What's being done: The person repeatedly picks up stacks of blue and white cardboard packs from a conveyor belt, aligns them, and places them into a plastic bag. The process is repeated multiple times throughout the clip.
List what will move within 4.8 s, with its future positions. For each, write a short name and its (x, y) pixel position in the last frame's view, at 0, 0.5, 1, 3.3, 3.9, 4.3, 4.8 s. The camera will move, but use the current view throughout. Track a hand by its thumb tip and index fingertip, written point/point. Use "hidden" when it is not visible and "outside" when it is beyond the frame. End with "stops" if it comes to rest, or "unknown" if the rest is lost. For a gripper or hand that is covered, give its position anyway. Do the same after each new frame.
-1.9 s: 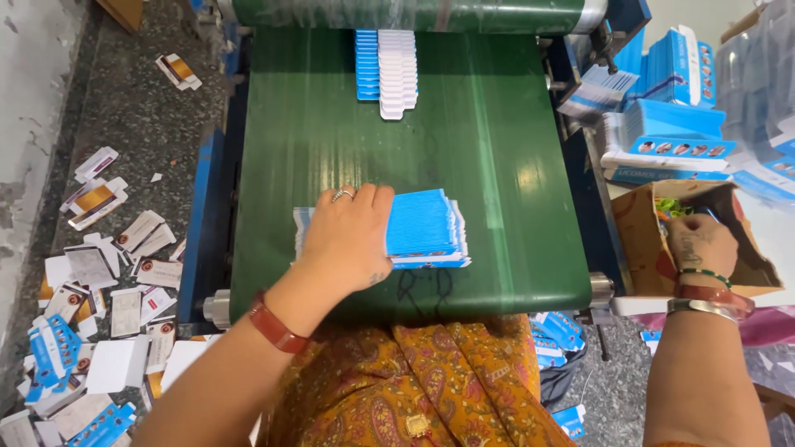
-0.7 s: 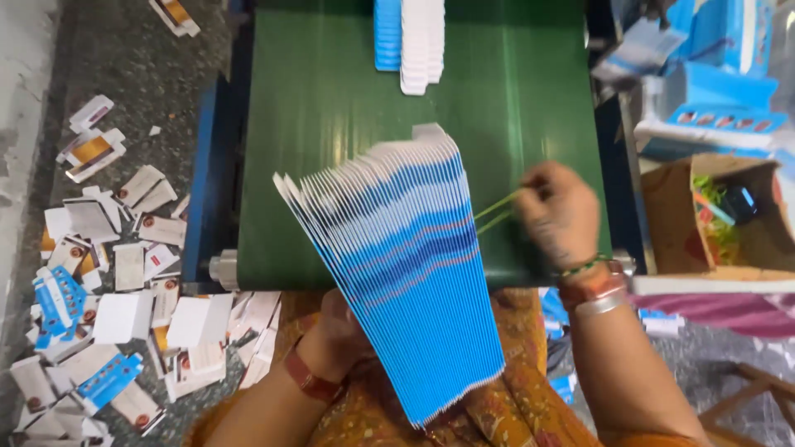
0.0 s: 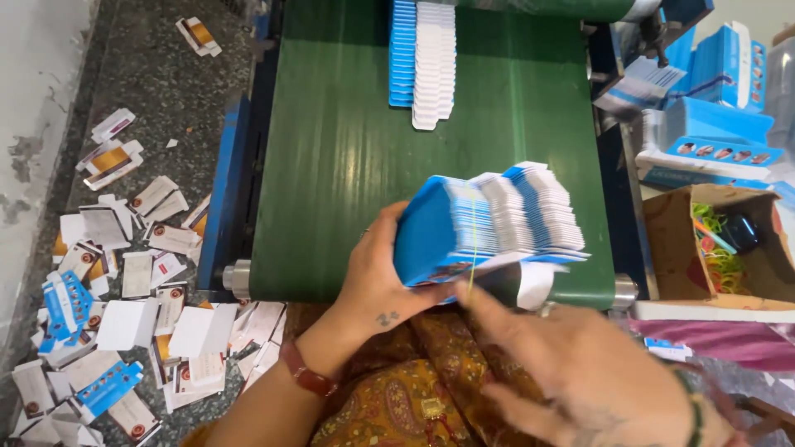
stack of blue and white flat cartons: (484, 232) (377, 189) (373, 181) hidden hidden hidden hidden
yellow-green rubber band: (473, 248) (473, 272) hidden hidden hidden hidden hidden
left hand: (450, 287)/(410, 205) (363, 222)/(377, 187) (342, 231)/(365, 200) (345, 213)/(355, 198) (347, 229)/(359, 213) (345, 231)/(359, 217) (404, 262)/(404, 236)
right hand: (498, 392)/(466, 283) (491, 334)/(480, 290) (502, 275)/(490, 228) unknown

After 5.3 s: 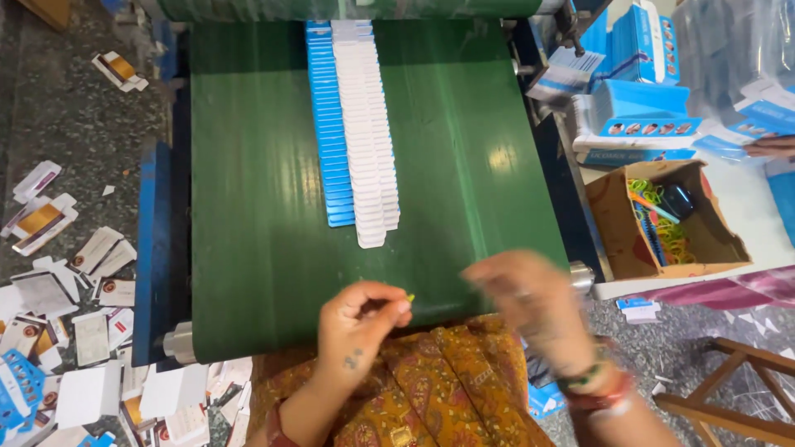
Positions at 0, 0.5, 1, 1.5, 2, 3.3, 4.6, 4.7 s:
long overlapping stack of blue and white cartons: (353, 130) (353, 130) (353, 130) (353, 130) (350, 97) (358, 27) (349, 83) (330, 77)
yellow-green rubber band: (409, 298) (400, 273) (378, 289) hidden hidden hidden hidden hidden
left hand: (402, 306)/(400, 295) (392, 280)/(382, 268) (355, 277)/(348, 273) (325, 247)/(308, 224) (356, 125)/(323, 120) (361, 144)/(327, 131) (351, 148)/(335, 144) (337, 123)/(331, 123)
right hand: (496, 282)/(492, 268) (431, 285)/(422, 256) (424, 320)/(422, 329) (437, 218)/(430, 204) (419, 118)/(415, 107) (552, 39)/outside (428, 141)/(392, 149) (408, 113)/(366, 130)

